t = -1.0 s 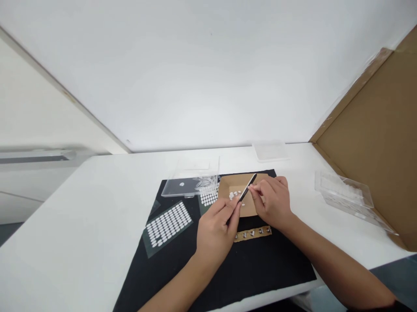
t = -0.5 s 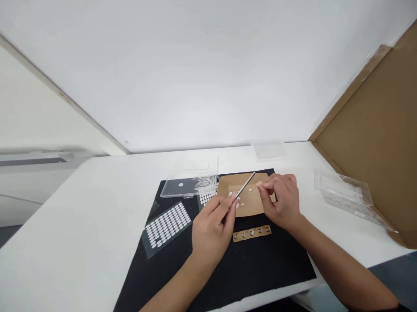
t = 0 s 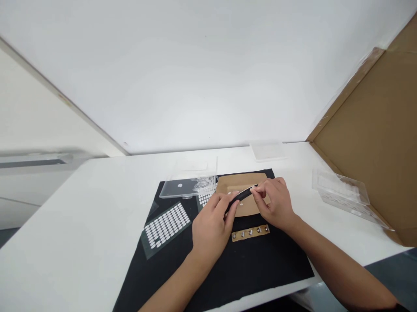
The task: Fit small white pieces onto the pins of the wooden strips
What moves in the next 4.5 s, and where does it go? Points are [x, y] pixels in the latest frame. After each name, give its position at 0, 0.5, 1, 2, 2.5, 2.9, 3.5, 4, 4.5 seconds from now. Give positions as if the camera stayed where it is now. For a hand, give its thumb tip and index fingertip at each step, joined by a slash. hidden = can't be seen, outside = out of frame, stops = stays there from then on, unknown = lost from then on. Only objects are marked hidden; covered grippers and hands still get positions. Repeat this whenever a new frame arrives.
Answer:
left hand: [236, 202]/[237, 194] [233, 201]/[237, 193] [239, 205]/[244, 198] stops

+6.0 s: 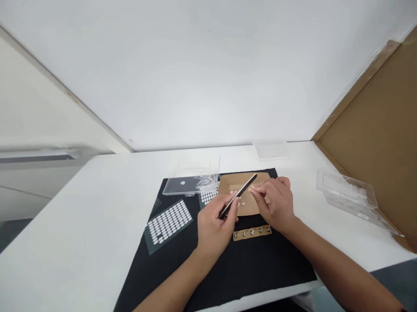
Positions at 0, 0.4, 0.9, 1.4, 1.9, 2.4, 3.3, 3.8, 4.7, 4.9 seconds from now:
black nail file: [238, 195] [239, 195] [231, 188] [244, 199] [249, 200] [251, 203] [247, 201] [224, 183] [216, 182] [217, 183]
small nail tip on clear stand: [250, 188] [253, 196] [248, 207] [246, 210] [249, 212] [250, 215] [246, 212] [240, 225] [233, 235] [233, 236]
left hand: [237, 200]/[239, 194] [236, 200]/[239, 194] [226, 196]/[235, 195] [242, 210]/[247, 210] [247, 212]/[250, 209] [248, 217]/[251, 214] [248, 215]/[249, 219] [226, 192]/[229, 196] [217, 194]/[222, 198] [218, 193]/[222, 198]
right hand: [254, 188]/[257, 194] [255, 194]/[263, 201] [253, 208]/[256, 214] [249, 211]/[257, 219] [251, 216]/[253, 220] [253, 220]/[252, 221] [243, 214]/[248, 211] [234, 231]/[243, 222] [228, 249]/[237, 230] [228, 249]/[236, 230]

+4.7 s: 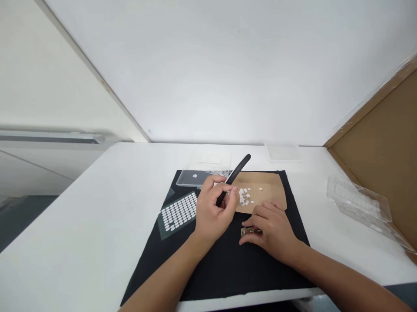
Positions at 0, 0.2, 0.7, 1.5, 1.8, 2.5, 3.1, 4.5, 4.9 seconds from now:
black nail file: [232, 177] [233, 178] [233, 178] [234, 178] [234, 178] [227, 173] [206, 166] [203, 170] [197, 166]
left hand: [232, 188]/[236, 193] [233, 188]/[236, 193] [234, 189]/[236, 194] [234, 189]/[237, 194] [235, 189]/[236, 193] [228, 185]/[230, 188] [206, 178]/[214, 173] [214, 177]/[213, 180] [206, 174]/[207, 173]
right hand: [237, 244]/[246, 226] [237, 244]/[246, 226] [238, 241]/[245, 227] [238, 235]/[244, 231] [237, 236]/[246, 234] [237, 250]/[240, 229] [273, 201]/[261, 199] [267, 204]/[259, 205] [267, 204]/[259, 204]

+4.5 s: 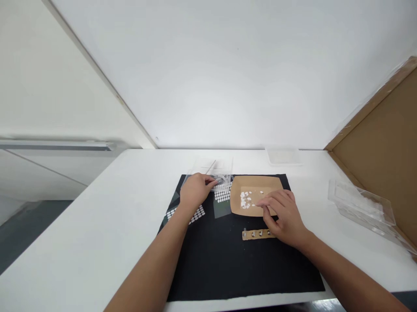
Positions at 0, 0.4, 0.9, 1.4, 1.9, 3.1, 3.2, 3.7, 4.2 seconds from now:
black nail file: [207, 174] [201, 171] [232, 175] [247, 186] [249, 188] [247, 190] [248, 191] [247, 190] [245, 185]
small clear plastic nail stand: hidden [210, 178] [244, 192] [257, 207] [260, 208] [259, 214] [260, 215] [260, 212] [258, 209]
left hand: [217, 181]/[215, 184] [208, 178]/[209, 177] [244, 191]/[241, 192] [257, 204]/[256, 207] [258, 207]/[257, 210] [258, 218]/[258, 213] [257, 217]/[259, 212] [256, 213]/[259, 211] [255, 209]/[258, 207]
right hand: [267, 207]/[259, 207] [267, 207]/[259, 207] [266, 207]/[258, 207] [257, 213]/[259, 210] [261, 211]/[260, 209] [258, 217]/[258, 218] [258, 217]/[258, 218] [258, 217]/[258, 217] [258, 215]/[257, 213]

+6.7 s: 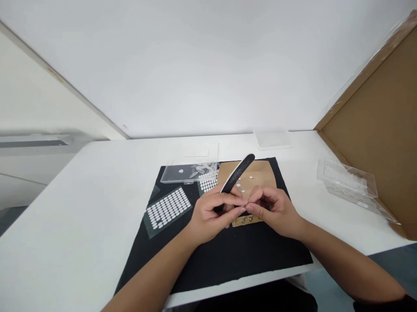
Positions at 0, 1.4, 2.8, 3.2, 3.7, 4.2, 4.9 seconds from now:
left hand: [242, 210]/[246, 204] [247, 210]/[248, 204] [249, 211]/[249, 207] [250, 209]/[249, 206] [250, 207]/[248, 203] stops
right hand: [246, 209]/[249, 210] [249, 206]/[249, 202] [250, 202]/[252, 199] stops

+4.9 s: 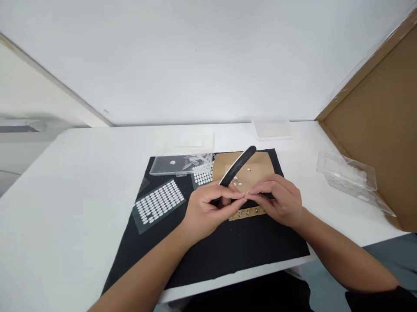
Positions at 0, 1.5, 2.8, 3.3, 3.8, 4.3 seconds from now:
small clear plastic nail stand: [246, 195] [249, 198] [248, 198] [247, 194] [240, 188] [240, 185]
left hand: [245, 200]/[246, 197] [247, 203]/[248, 196] [249, 204]/[250, 197] [245, 198]/[246, 194] [238, 190]/[239, 189] [236, 187]/[239, 186]
right hand: [247, 197]/[250, 194] [251, 196]/[253, 195] [253, 197]/[250, 197] [257, 192]/[252, 194] [291, 158]/[291, 162] [295, 159]/[292, 159]

